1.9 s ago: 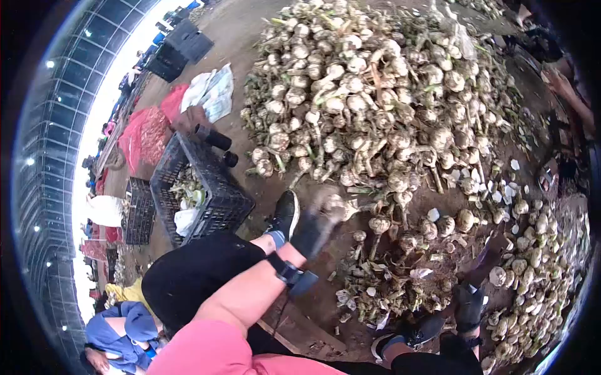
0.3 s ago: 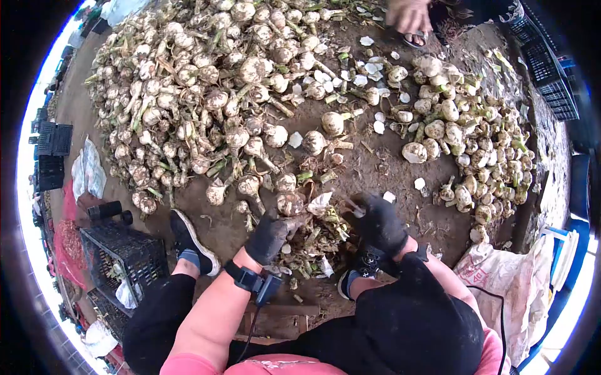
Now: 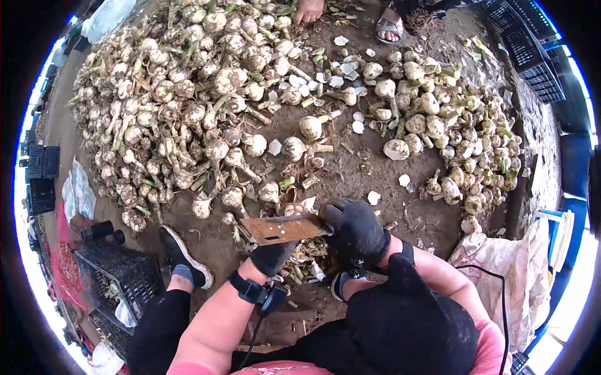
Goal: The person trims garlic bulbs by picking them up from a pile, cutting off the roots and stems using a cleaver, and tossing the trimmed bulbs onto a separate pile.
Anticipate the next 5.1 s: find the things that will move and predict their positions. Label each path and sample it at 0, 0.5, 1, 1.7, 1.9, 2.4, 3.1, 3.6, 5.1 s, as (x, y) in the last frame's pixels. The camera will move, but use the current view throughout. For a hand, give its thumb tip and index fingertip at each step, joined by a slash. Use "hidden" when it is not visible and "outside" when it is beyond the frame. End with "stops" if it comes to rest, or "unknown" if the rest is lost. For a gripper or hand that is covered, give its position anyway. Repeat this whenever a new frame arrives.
rusty cleaver: (285, 229) (341, 181) (346, 167) (450, 134) (392, 151) (298, 225) (372, 168) (339, 187) (326, 178)
garlic bulb: (294, 211) (305, 222) (315, 220) hidden hidden hidden hidden hidden hidden
garlic bulb: (269, 192) (269, 192) (269, 192) (269, 192) (276, 189) (305, 209) (326, 210) (329, 229) hidden
garlic bulb: (293, 148) (293, 148) (293, 148) (293, 148) (293, 148) (293, 148) (293, 148) (293, 148) (319, 208)
left hand: (297, 226)/(305, 214) (317, 236)/(317, 217) (319, 231)/(319, 196) (284, 205)/(262, 184) (281, 197)/(266, 177) (298, 218)/(310, 209) (329, 233)/(331, 206) (328, 229)/(338, 210) (330, 221)/(330, 198)
right hand: (327, 228)/(322, 215) (354, 209)/(354, 197) (343, 212)/(343, 199) (425, 174)/(423, 167) (394, 181)/(394, 175) (341, 230)/(336, 216) (360, 212)/(359, 204) (366, 213)/(366, 207) (349, 203)/(351, 191)

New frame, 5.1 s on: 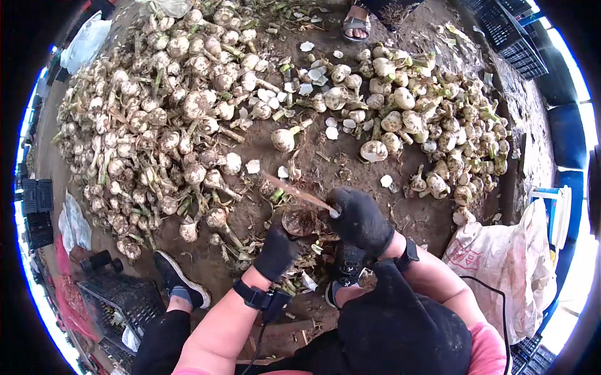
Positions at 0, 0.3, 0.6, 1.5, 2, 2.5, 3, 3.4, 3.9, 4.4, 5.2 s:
rusty cleaver: (298, 193) (284, 238) (286, 240) (329, 193) (357, 176) (483, 117) (332, 158) (286, 223) (284, 240) (287, 236) (355, 171)
garlic bulb: (298, 221) (297, 219) (300, 220) (310, 219) (300, 227) hidden hidden hidden hidden hidden hidden
garlic bulb: (283, 140) (283, 140) (283, 140) (283, 140) (283, 140) (269, 134) (297, 214) (289, 214) (299, 219) (300, 220) (314, 226)
left hand: (310, 233)/(308, 211) (309, 237)/(313, 224) (310, 240)/(318, 226) (300, 233)/(303, 203) (299, 238)/(304, 210) (279, 158)/(286, 135) (301, 226)/(289, 195) (299, 229)/(300, 213) (293, 223)/(307, 220) (297, 228)/(309, 220) (323, 245)/(320, 213)
right hand: (324, 215)/(325, 203) (329, 237)/(324, 224) (331, 243)/(326, 226) (328, 224)/(326, 209) (352, 222)/(350, 208) (454, 144)/(458, 138) (314, 205)/(316, 200) (327, 227)/(325, 213) (330, 245)/(327, 227) (331, 246)/(331, 225) (346, 217)/(344, 210)

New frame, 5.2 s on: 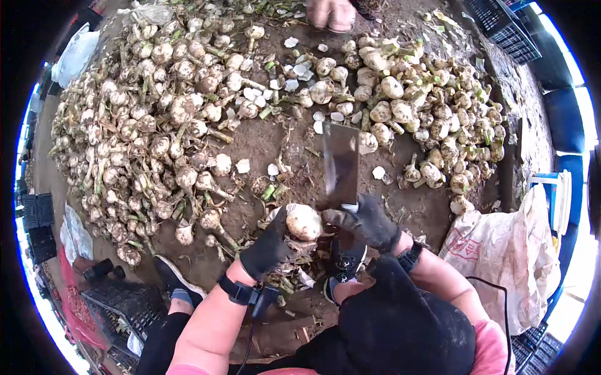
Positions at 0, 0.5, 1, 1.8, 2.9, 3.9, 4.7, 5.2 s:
rusty cleaver: (341, 164) (312, 184) (398, 143) (296, 168) (363, 163) (336, 178) (333, 165) (315, 153)
garlic bulb: (303, 222) (305, 231) (354, 183) hidden hidden hidden hidden hidden
garlic bulb: (221, 164) (221, 164) (221, 164) (286, 210) (299, 225) (293, 222) (423, 234) (423, 234)
garlic bulb: (186, 176) (186, 176) (186, 176) (186, 176) (186, 176) (186, 176) (181, 182) (295, 208)
left hand: (314, 241)/(309, 209) (306, 236)/(311, 215) (285, 219)/(283, 188) (289, 210)/(283, 185) (305, 235)/(310, 215) (284, 229)/(292, 205) (214, 199)/(190, 182) (290, 220)/(284, 188)
right hand: (334, 212)/(332, 205) (341, 210)/(342, 203) (378, 186)/(374, 173) (297, 211)/(296, 192) (358, 203)/(355, 194) (338, 222)/(337, 209) (336, 194)/(337, 178) (300, 202)/(302, 193)

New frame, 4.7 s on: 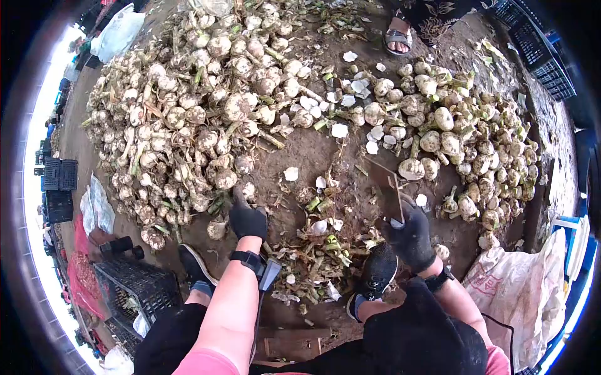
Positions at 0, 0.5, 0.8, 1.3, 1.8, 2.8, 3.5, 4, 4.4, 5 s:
rusty cleaver: (386, 189) (374, 177) (362, 204) (341, 244) (414, 198) (366, 204) (337, 210) (324, 244) (334, 239) (373, 198)
garlic bulb: (225, 179) (351, 228) (355, 233) (351, 240) (352, 248) (353, 260) hidden hidden hidden hidden
garlic bulb: (246, 190) (246, 190) (246, 190) (246, 190) (246, 190) (246, 190) (287, 204) (336, 228) (346, 241) (354, 230)
left hand: (256, 201)/(234, 181) (338, 237)/(337, 205) (357, 243)/(358, 220) (352, 254)/(357, 239) (349, 262)/(352, 235) (355, 255)/(361, 216) (288, 211)/(285, 193) (333, 242)/(342, 229) (338, 260)/(350, 248) (345, 245)/(351, 215)
right hand: (384, 218)/(388, 203) (354, 222)/(355, 213) (378, 229)/(385, 220) (378, 252)/(377, 233) (414, 220)/(416, 217) (367, 241)/(364, 223) (365, 229)/(366, 218) (369, 246)/(364, 231) (377, 237)/(377, 228) (365, 232)/(368, 215)

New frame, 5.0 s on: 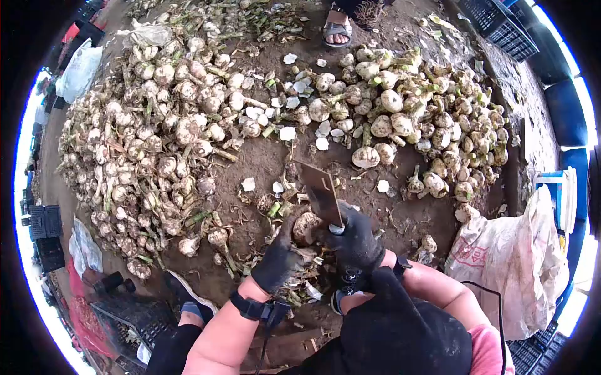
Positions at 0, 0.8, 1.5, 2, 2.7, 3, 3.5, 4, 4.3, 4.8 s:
rusty cleaver: (320, 193) (377, 155) (264, 240) (277, 243) (322, 195) (303, 204) (389, 153) (380, 176) (385, 164) (452, 214)
garlic bulb: (307, 228) (347, 202) hidden hidden hidden hidden hidden hidden hidden hidden
garlic bulb: (218, 236) (218, 236) (272, 229) (285, 229) (306, 230) (298, 251) (364, 196) hidden hidden hidden
small garlic bulb: (219, 259) (219, 259) (219, 259) (219, 259) (219, 259) (219, 259) (219, 259) (165, 279) hidden hidden
left hand: (306, 244)/(305, 214) (281, 257)/(264, 226) (285, 244)/(289, 230) (296, 250)/(299, 236) (301, 243)/(300, 219) (303, 255)/(301, 234) (283, 271)/(278, 245) (173, 279)/(169, 272) (119, 324)/(113, 321) (208, 268)/(197, 257)
right hand: (318, 229)/(319, 211) (368, 201)/(365, 189) (306, 238)/(302, 226) (318, 239)/(313, 229) (314, 233)/(315, 216) (330, 226)/(331, 217) (385, 192)/(379, 184) (376, 201)/(378, 184) (382, 197)/(383, 183) (433, 237)/(443, 228)

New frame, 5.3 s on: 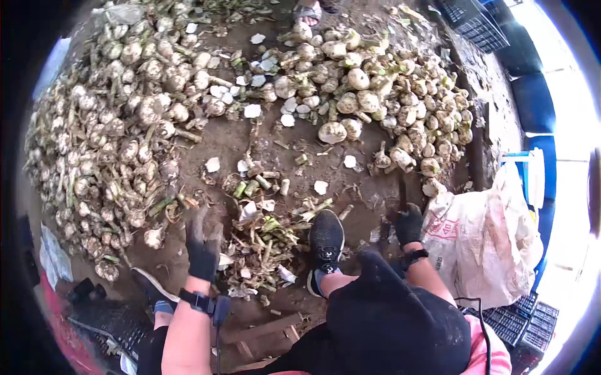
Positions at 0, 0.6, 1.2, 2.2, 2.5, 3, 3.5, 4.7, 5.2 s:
rusty cleaver: (407, 187) (312, 152) hidden (422, 147) (63, 109) (65, 93) (74, 130) (331, 118) (299, 149)
left hand: (220, 226)/(208, 209) (262, 231)/(256, 207) (182, 298)/(181, 290) (112, 303)/(102, 283) (68, 268)/(62, 246) (65, 156)/(61, 142) (100, 173)/(95, 159) (199, 221)/(193, 205) (221, 179)/(211, 160)
right hand: (394, 210)/(400, 207) (324, 168)/(321, 155) (400, 243)/(401, 229) (433, 241)/(442, 215) (87, 113)/(86, 99) (83, 94)/(74, 96) (90, 132)/(92, 127) (324, 159)/(322, 147) (319, 176)/(315, 165)

